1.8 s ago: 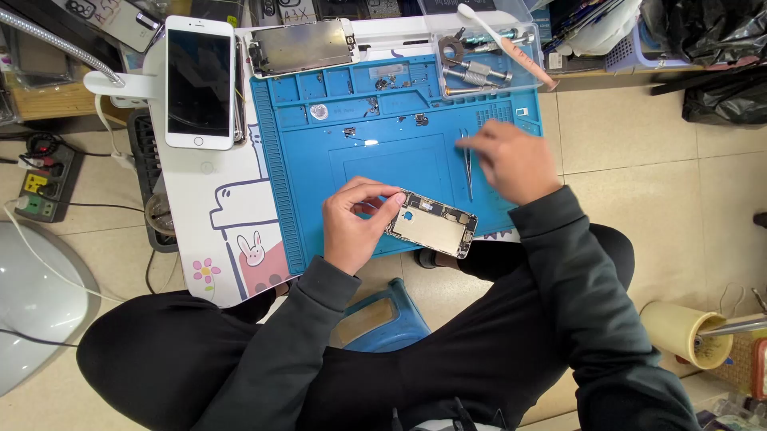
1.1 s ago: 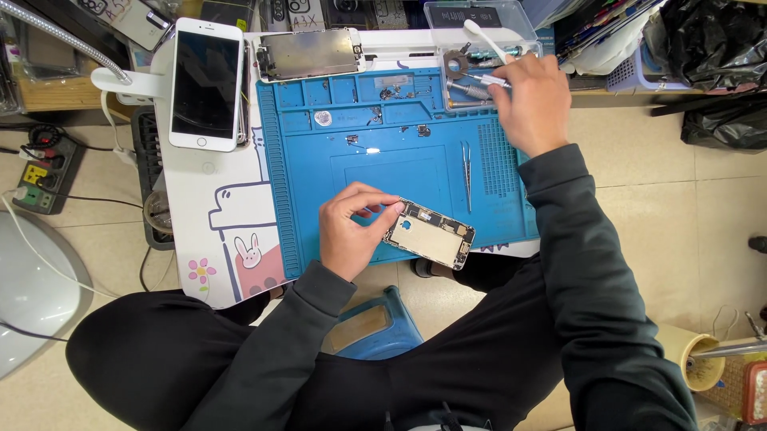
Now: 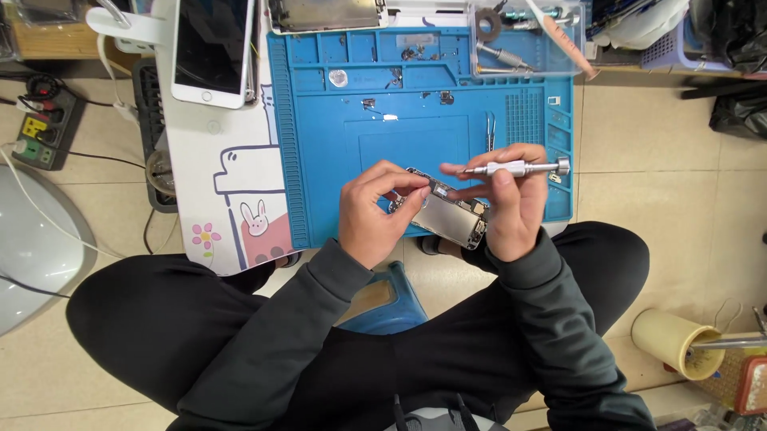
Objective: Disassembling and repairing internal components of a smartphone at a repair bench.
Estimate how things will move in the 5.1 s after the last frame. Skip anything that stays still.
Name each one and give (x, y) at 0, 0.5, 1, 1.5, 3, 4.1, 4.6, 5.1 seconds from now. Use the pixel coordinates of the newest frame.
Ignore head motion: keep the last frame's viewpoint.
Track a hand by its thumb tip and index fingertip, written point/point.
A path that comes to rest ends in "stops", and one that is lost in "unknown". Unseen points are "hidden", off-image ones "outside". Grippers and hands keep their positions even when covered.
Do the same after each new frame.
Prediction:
silver precision screwdriver: (513, 169) (486, 187) (484, 185) (481, 183) (465, 172) (479, 154) (454, 162) (450, 165)
left hand: (427, 189)/(429, 184) (429, 194)/(433, 187) (428, 195)/(432, 189) (427, 195)/(428, 188) (419, 183)/(424, 179) (418, 200)/(407, 171) stops
right hand: (510, 167)/(505, 158) (469, 186)/(470, 180) (469, 184)/(470, 180) (465, 181)/(466, 177) (461, 170)/(458, 165) (464, 154)/(468, 148) (434, 164)/(437, 160) (430, 165)/(435, 161)

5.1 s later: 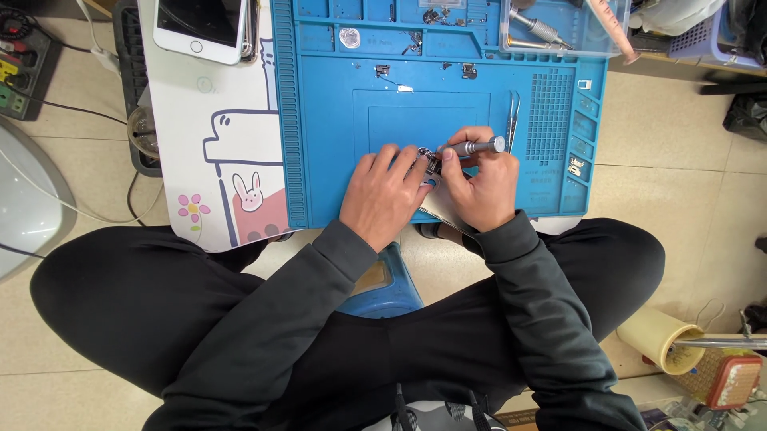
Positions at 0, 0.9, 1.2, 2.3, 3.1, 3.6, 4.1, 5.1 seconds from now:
silver precision screwdriver: (470, 148) (468, 148) (467, 148) (454, 144) (440, 149) (443, 151) (446, 152) hidden
right hand: (448, 148)/(453, 144) (445, 145)/(453, 141) (444, 145)/(452, 141) (430, 145)/(445, 113) (423, 138)/(432, 133) (437, 140)/(429, 121) (444, 132)/(435, 128) (436, 139)/(434, 128)

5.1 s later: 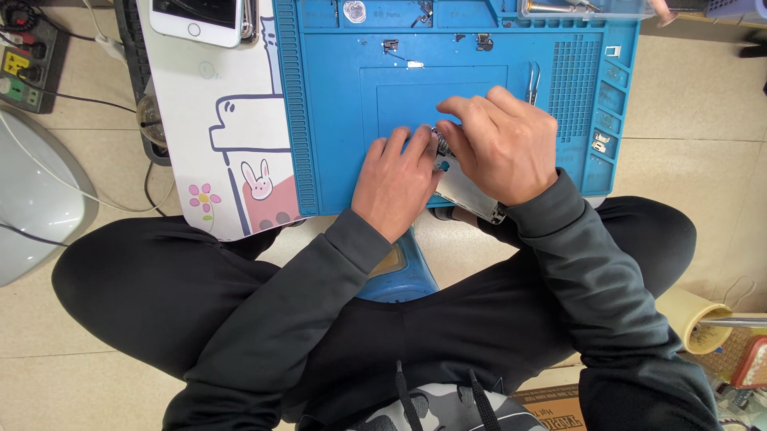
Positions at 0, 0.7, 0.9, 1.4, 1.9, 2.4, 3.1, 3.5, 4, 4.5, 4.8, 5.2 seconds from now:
silver precision screwdriver: hidden hidden hidden (460, 127) (501, 119) outside outside outside stops
curved metal tweezers: (533, 86) (533, 86) (533, 86) (533, 86) (533, 86) (533, 86) (533, 86) (533, 86) (524, 105) (475, 135) (468, 139) (466, 138)
left hand: (441, 169)/(429, 140) (442, 168)/(431, 137) (436, 167)/(434, 141) (437, 168)/(432, 139) (438, 167)/(433, 138) (434, 164)/(433, 129) (431, 165)/(429, 128) (425, 167)/(429, 131) (431, 163)/(434, 136) stops
right hand: (448, 119)/(446, 107) (451, 115)/(445, 102) (450, 112)/(442, 108) (449, 112)/(445, 109) (511, 102)/(498, 101) (608, 2)/outside (572, 21)/outside (551, 68)/(550, 59) (517, 110)/(522, 102) (464, 135)/(458, 124) (455, 136)/(450, 131) (449, 139)/(447, 132)

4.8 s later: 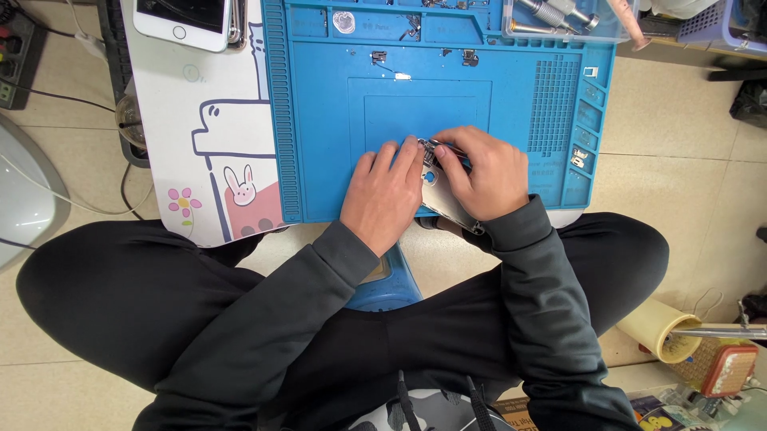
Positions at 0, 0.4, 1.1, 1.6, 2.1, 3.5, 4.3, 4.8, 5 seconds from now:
opened silver smartphone housing: (442, 189) (441, 189) (440, 189) (440, 189) (439, 189) (451, 182) (457, 162) (438, 138) (438, 151)
curved metal tweezers: (453, 150) (450, 149) (448, 149) (450, 148) (454, 149) (537, 146) hidden hidden hidden
left hand: (419, 172)/(421, 144) (419, 173)/(419, 144) (420, 174)/(419, 143) (421, 174)/(421, 145) (422, 175)/(420, 141) (426, 169)/(419, 135) (413, 150)/(400, 117) (406, 156)/(394, 128) (416, 152)/(402, 124)
right hand: (440, 146)/(435, 140) (435, 148)/(433, 141) (433, 147)/(433, 140) (440, 143)/(433, 141) (440, 146)/(432, 140) (456, 153)/(469, 129) (445, 208)/(494, 164) (405, 188)/(485, 117) (437, 193)/(488, 139)

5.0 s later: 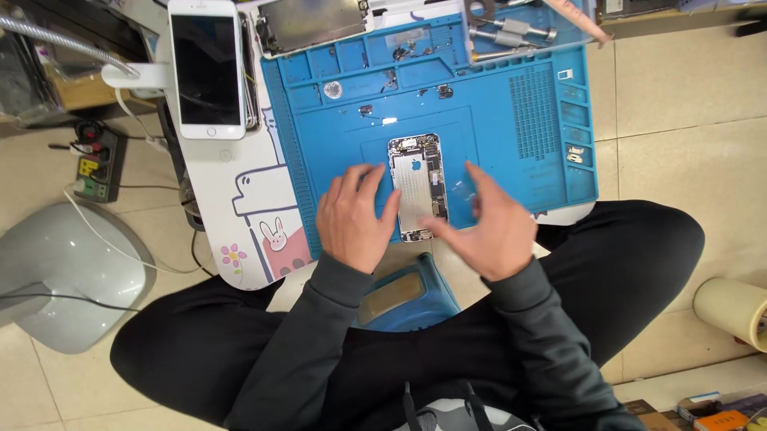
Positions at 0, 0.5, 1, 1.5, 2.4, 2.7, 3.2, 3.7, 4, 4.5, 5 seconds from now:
curved metal tweezers: hidden (446, 142) (439, 128) (444, 138) (464, 148) (439, 151) (461, 133) (436, 151) (426, 150) (425, 146) (425, 143)
left hand: (398, 192)/(382, 170) (432, 188)/(407, 152) (429, 188)/(404, 154) (426, 188)/(399, 155) (420, 192)/(392, 159) (419, 192)/(391, 159) (418, 191)/(395, 152) (419, 190)/(390, 158) (419, 189)/(387, 158) (419, 190)/(390, 157) (419, 191)/(392, 153)
right hand: (423, 225)/(466, 167) (429, 150)/(430, 142) (427, 147)/(430, 145) (433, 153)/(429, 136) (450, 149)/(448, 143) (418, 156)/(419, 147) (449, 140)/(447, 110) (423, 151)/(416, 142) (415, 153)/(413, 151) stops

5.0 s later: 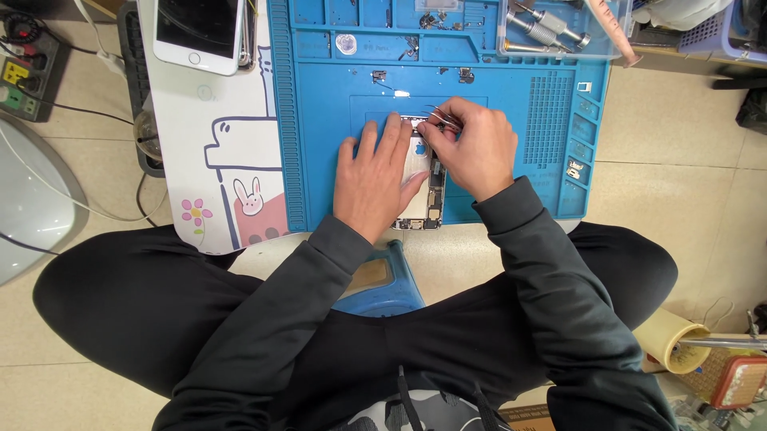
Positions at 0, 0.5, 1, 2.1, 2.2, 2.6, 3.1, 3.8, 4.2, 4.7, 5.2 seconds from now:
opened silver smartphone housing: (421, 172) (421, 174) (424, 175) (372, 90) (366, 87) (406, 114) (413, 130) (414, 124) (417, 122) (422, 180) (422, 155)
curved metal tweezers: (448, 121) (464, 117) (460, 124) (450, 166) (469, 158) (493, 170) (527, 111) (500, 133) (499, 115) (451, 79) (448, 79)
left hand: (427, 171)/(407, 125) (426, 171)/(406, 126) (433, 172)/(413, 118) (418, 156)/(367, 95) (409, 152)/(368, 100) (401, 139)/(387, 117) (402, 145)/(398, 126) (400, 146)/(394, 120) (404, 147)/(398, 125) (399, 160)/(410, 151) (396, 154)/(411, 147)
right hand: (428, 128)/(434, 129) (444, 114)/(443, 114) (442, 128)/(451, 123) (425, 163)/(434, 163) (447, 153)/(456, 150) (508, 136)/(490, 118) (506, 123)/(488, 111) (456, 123)/(464, 124) (465, 113)/(468, 109) (426, 73)/(427, 68) (426, 74)/(427, 69)

